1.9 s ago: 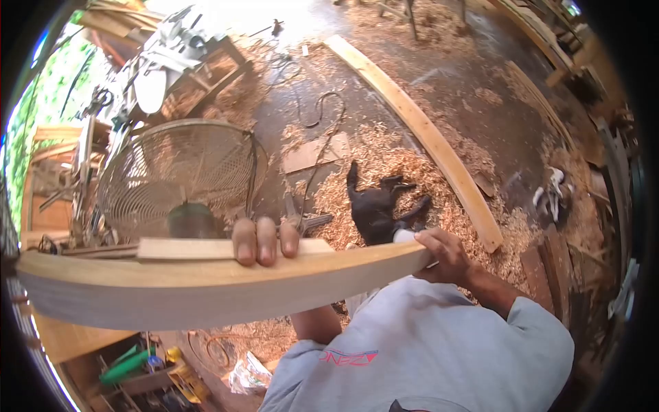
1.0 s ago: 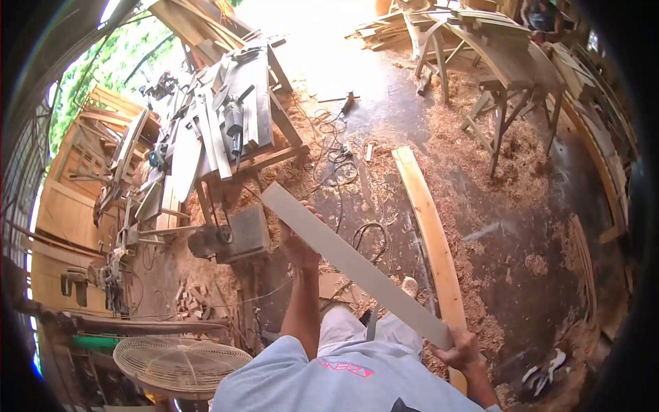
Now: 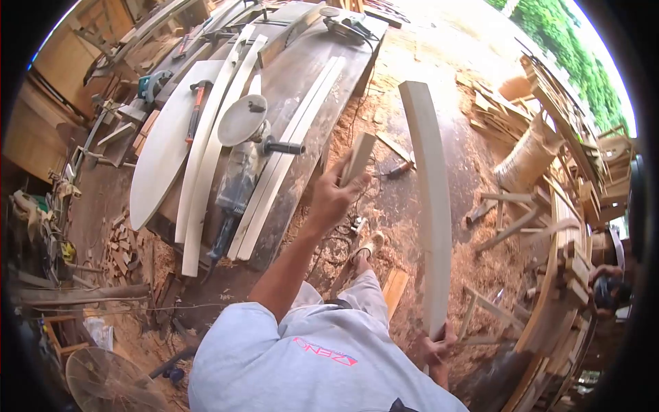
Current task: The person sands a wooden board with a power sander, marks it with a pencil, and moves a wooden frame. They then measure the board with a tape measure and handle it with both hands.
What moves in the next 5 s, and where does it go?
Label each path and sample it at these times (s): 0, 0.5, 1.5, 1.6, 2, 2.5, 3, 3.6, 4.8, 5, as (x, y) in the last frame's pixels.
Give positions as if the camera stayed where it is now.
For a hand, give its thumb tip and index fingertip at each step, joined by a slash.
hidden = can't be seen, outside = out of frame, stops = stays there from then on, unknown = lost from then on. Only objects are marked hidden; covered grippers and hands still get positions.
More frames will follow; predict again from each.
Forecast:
long curved wooden board: (436, 206) (409, 70) (364, 98) (349, 110) (334, 117) (335, 99) (335, 99) (335, 109) (344, 110) (345, 104)
small rectangular wooden block: (357, 161) (292, 80) (283, 80) stops
orange and black disc sander: (348, 28) (348, 28) (348, 28) (348, 28) (339, 28) (374, 27) (406, 25) (396, 53) (369, 64) (377, 45)
left hand: (371, 175)/(355, 150) (297, 88)/(285, 74) (338, 121)/(335, 128) (332, 147)/(332, 153) (312, 130)/(326, 139) (385, 53)/(372, 63) (418, 52)/(405, 48) (333, 123)/(319, 116) (320, 140)/(315, 131) (320, 141)/(315, 131)
right hand: (420, 329)/(434, 318) (448, 150)/(452, 138) (375, 67)/(362, 68) (360, 81)/(348, 79) (339, 36)/(344, 34) (374, 34)/(368, 36) (412, 18)/(395, 21) (396, 61)/(393, 60) (375, 65)/(374, 63) (381, 50)/(381, 50)

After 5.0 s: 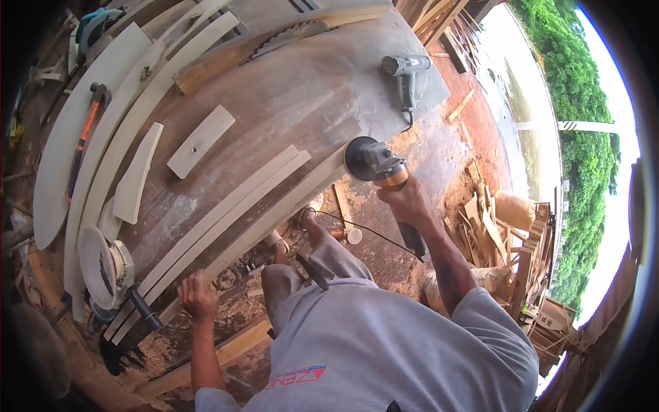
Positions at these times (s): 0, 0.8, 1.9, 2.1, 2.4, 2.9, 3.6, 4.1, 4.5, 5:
long curved wooden board: (278, 212) (272, 216) (278, 227) (281, 221) (280, 207) (280, 215) (286, 205) (290, 201) (288, 204) (284, 206)
orange and black disc sander: (389, 173) (448, 202) (471, 195) (446, 195) (365, 234) (311, 245) (419, 149) (392, 168) (415, 153) (411, 163)
left hand: (201, 281)/(199, 268) (249, 254)/(235, 237) (219, 300)/(218, 294) (218, 273)/(217, 270) (214, 247)/(224, 247) (201, 256)/(214, 260) (201, 259)/(211, 260) (200, 260)/(210, 261) stops
right hand: (383, 191)/(388, 181) (435, 211)/(436, 204) (463, 197)/(460, 190) (432, 203)/(435, 188) (360, 249)/(368, 223) (322, 261)/(333, 240) (415, 164)/(419, 163) (395, 186)/(398, 171) (412, 169)/(413, 162) (410, 177)/(413, 169)

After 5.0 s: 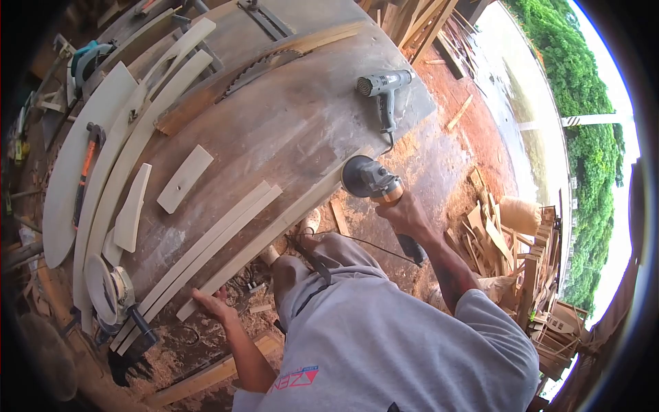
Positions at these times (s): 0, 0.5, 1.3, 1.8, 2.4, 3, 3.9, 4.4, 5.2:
long curved wooden board: (270, 233) (265, 237) (242, 258) (246, 253) (262, 238) (266, 235) (269, 235) (263, 237) (270, 229)
orange and black disc sander: (384, 190) (382, 189) (271, 273) (237, 297) (357, 206) (437, 193) (412, 230) (322, 232) (368, 171)
left hand: (189, 288)/(198, 283) (191, 288)/(198, 285) (170, 308)/(184, 310) (174, 308)/(185, 307) (174, 307)/(179, 305) (189, 305)/(178, 308) (258, 261)/(253, 236) (244, 255)/(237, 246) (240, 257)/(237, 245)
right hand: (383, 204)/(388, 195) (381, 205)/(384, 191) (279, 290)/(278, 268) (247, 314)/(253, 293) (361, 225)/(366, 208) (425, 207)/(427, 201) (403, 246)/(405, 234) (326, 252)/(333, 234) (367, 186)/(375, 174)

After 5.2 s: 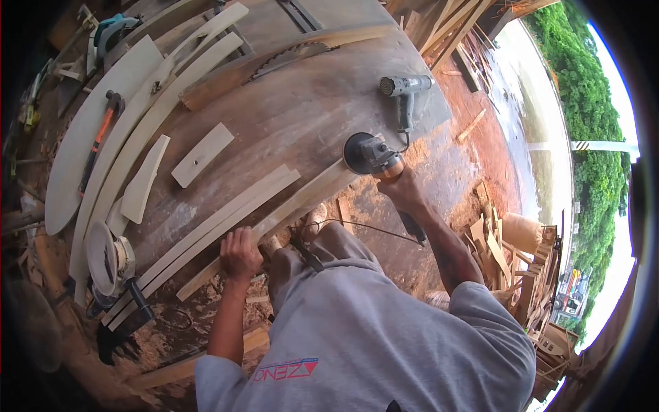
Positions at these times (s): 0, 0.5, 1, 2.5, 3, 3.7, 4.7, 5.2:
long curved wooden board: (283, 213) (284, 211) (283, 212) (242, 245) (203, 277) (249, 274) (245, 243) (271, 218)
orange and black disc sander: (385, 166) (409, 153) (368, 183) (288, 250) (228, 287) (197, 305) (303, 241) (372, 185)
left hand: (250, 239)/(248, 226) (250, 240)/(248, 227) (250, 238)/(249, 227) (191, 287)/(178, 284) (192, 288)/(179, 286) (188, 290)/(177, 289) (188, 289)/(179, 283) (190, 285)/(181, 281)
right hand: (384, 180)/(391, 170) (401, 168)/(405, 165) (369, 201)/(378, 187) (293, 271)/(296, 248) (238, 306)/(233, 284) (209, 320)/(200, 298) (311, 262)/(312, 238) (374, 204)/(379, 187)

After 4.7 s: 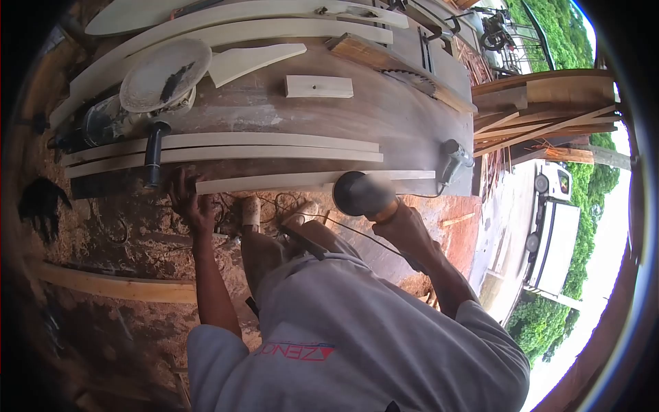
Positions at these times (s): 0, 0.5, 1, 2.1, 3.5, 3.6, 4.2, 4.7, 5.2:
long curved wooden board: (314, 179) (324, 179) (323, 179) (340, 184) (326, 181) (328, 180) (329, 180) (322, 179) (294, 180)
orange and black disc sander: (380, 205) (429, 200) (439, 196) (237, 199) (452, 196) (455, 194) (432, 197) (443, 199) (352, 201)
right hand: (380, 224)/(385, 207) (426, 212)/(430, 204) (431, 210)/(434, 204) (242, 221)/(246, 192) (447, 205)/(451, 203) (449, 203)/(453, 201) (429, 207)/(433, 201) (436, 212)/(438, 208) (349, 219)/(356, 198)

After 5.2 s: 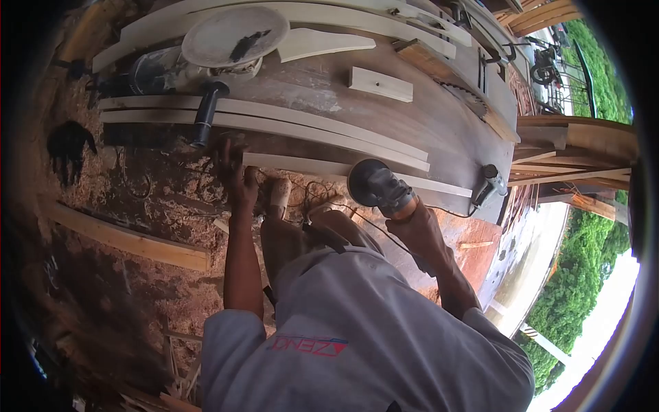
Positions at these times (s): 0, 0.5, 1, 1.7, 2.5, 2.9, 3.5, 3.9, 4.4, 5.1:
long curved wooden board: (342, 170) (394, 184) (371, 174) (371, 175) (412, 182) (412, 182) (412, 182) (396, 179) (386, 180) (377, 190)
orange and black disc sander: (396, 203) (306, 180) (368, 197) (487, 216) (518, 254) (508, 228) (482, 176) (480, 176) (477, 168) (482, 171)
left hand: (257, 158)/(247, 144) (250, 162)/(245, 145) (256, 159)/(249, 144) (254, 156)/(246, 144) (495, 269)/(480, 268) (488, 261)/(479, 249) (465, 219)/(458, 203) (355, 180)/(360, 160) (344, 176)/(354, 167) (321, 181)/(336, 160)
right hand: (391, 220)/(401, 201) (302, 205)/(312, 176) (369, 219)/(378, 203) (483, 227)/(485, 226) (517, 251)/(518, 241) (517, 232)/(510, 215) (483, 187)/(474, 181) (474, 191)/(474, 186) (471, 183)/(480, 174) (460, 202)/(453, 203)

